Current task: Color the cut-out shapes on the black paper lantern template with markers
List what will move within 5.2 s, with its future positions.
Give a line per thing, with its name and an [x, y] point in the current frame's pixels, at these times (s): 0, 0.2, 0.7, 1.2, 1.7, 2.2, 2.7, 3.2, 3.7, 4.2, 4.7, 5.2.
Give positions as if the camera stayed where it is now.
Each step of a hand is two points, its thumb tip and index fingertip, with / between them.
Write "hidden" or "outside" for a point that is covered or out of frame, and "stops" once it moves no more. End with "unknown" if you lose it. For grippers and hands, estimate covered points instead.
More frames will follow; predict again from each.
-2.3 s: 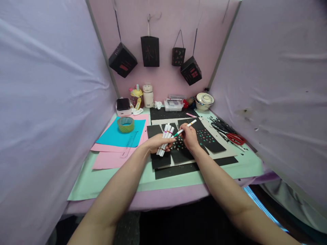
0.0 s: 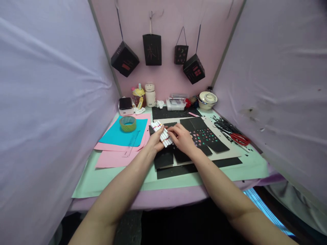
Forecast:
bunch of white markers: [161, 134] [159, 134] [160, 134] [161, 134] [158, 132] [160, 125] [178, 138] [175, 138] [159, 133] stops
white marker with pink tip: hidden hidden hidden [165, 135] [174, 125] [179, 128] [191, 129] [188, 128] [199, 123] [184, 126] [182, 131] [182, 131]
left hand: [164, 125]/[167, 127] [162, 125]/[164, 127] [162, 126]/[163, 128] [162, 124]/[163, 129] [165, 123]/[163, 127] [168, 129]/[166, 130] [181, 142]/[176, 143] [185, 142]/[180, 148] [165, 124]/[165, 129] [164, 126]/[163, 129] stops
right hand: [169, 134]/[167, 134] [166, 139]/[168, 139] [166, 139]/[169, 143] [168, 137]/[171, 141] [175, 132]/[176, 134] [188, 125]/[187, 127] [183, 126]/[183, 133] [184, 124]/[187, 132] [196, 119]/[193, 122] [180, 127]/[177, 129] [177, 132]/[175, 135] [177, 133]/[175, 135]

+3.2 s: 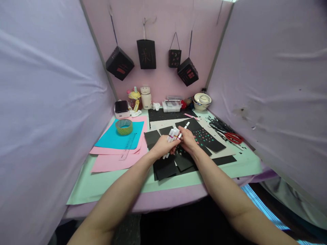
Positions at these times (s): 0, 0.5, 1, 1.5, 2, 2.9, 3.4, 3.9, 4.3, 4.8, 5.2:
bunch of white markers: [171, 140] [155, 134] stops
white marker with pink tip: [183, 129] [194, 124] [179, 127] [178, 132] stops
left hand: [181, 142]/[176, 149] [161, 126]/[161, 131] [161, 128]/[159, 131] stops
right hand: [180, 125]/[183, 133] [190, 120]/[189, 123] [175, 128]/[173, 130] [174, 134]/[172, 136] [173, 134]/[171, 136] [173, 133]/[171, 136] [174, 134]/[172, 136] stops

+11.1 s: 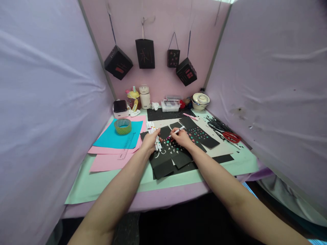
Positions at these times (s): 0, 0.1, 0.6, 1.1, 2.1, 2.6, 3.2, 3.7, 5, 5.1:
white marker with pink tip: [177, 131] [177, 131] [177, 131] [176, 131] [181, 129] [179, 131] [183, 129] stops
right hand: [173, 134]/[171, 136] [173, 134]/[171, 136] [172, 134]/[171, 136] [173, 133]/[171, 136] [176, 130]/[175, 133] [176, 133]/[174, 136] [179, 131]/[179, 134] stops

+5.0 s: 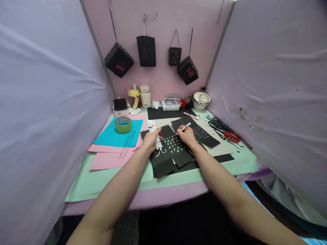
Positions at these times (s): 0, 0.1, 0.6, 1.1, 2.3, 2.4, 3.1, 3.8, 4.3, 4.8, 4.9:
white marker with pink tip: [183, 129] [183, 129] [183, 129] [183, 129] [177, 136] stops
right hand: [180, 130]/[179, 133] [180, 131]/[179, 133] [180, 130]/[179, 133] [180, 130]/[179, 133] [171, 138]/[170, 140] stops

